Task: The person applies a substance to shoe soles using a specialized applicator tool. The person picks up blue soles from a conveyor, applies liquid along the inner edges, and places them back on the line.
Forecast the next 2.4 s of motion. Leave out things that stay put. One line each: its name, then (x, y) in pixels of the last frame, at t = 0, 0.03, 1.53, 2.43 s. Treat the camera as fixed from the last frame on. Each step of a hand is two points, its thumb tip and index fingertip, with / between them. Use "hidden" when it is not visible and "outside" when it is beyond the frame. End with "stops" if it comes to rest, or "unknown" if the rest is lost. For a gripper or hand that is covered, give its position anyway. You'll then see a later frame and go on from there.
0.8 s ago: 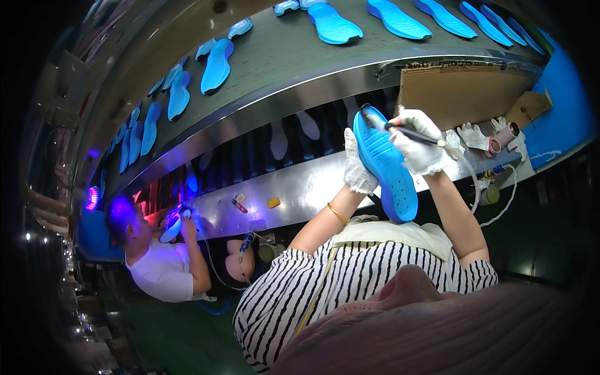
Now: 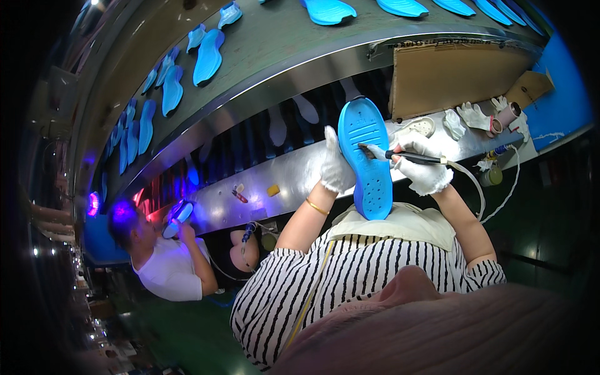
blue shoe sole: (367, 159) (370, 159) (345, 97) (365, 123)
left hand: (324, 125)/(377, 123) (329, 131)/(377, 129) (300, 117)/(361, 79) (365, 93)/(369, 99)

